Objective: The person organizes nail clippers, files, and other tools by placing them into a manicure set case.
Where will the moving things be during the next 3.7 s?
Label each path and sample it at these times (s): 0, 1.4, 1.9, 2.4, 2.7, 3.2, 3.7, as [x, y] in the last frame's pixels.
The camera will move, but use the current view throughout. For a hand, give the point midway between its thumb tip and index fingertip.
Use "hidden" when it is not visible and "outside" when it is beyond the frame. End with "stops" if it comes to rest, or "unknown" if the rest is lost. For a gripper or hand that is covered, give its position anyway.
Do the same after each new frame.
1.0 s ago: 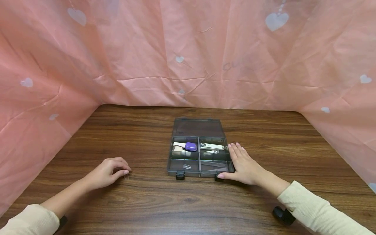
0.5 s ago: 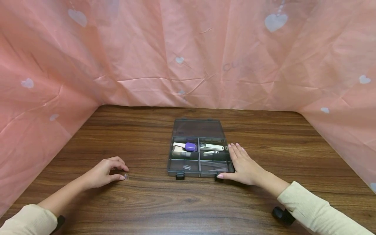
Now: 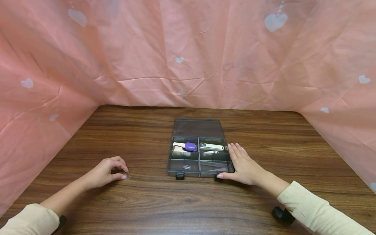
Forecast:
clear plastic nail tip: [128, 176] [131, 174] [135, 169] [140, 169] [144, 170] [152, 167] [162, 165]
left hand: [131, 176] [133, 174] [136, 171] [142, 171] [145, 171] [153, 168] [163, 166]

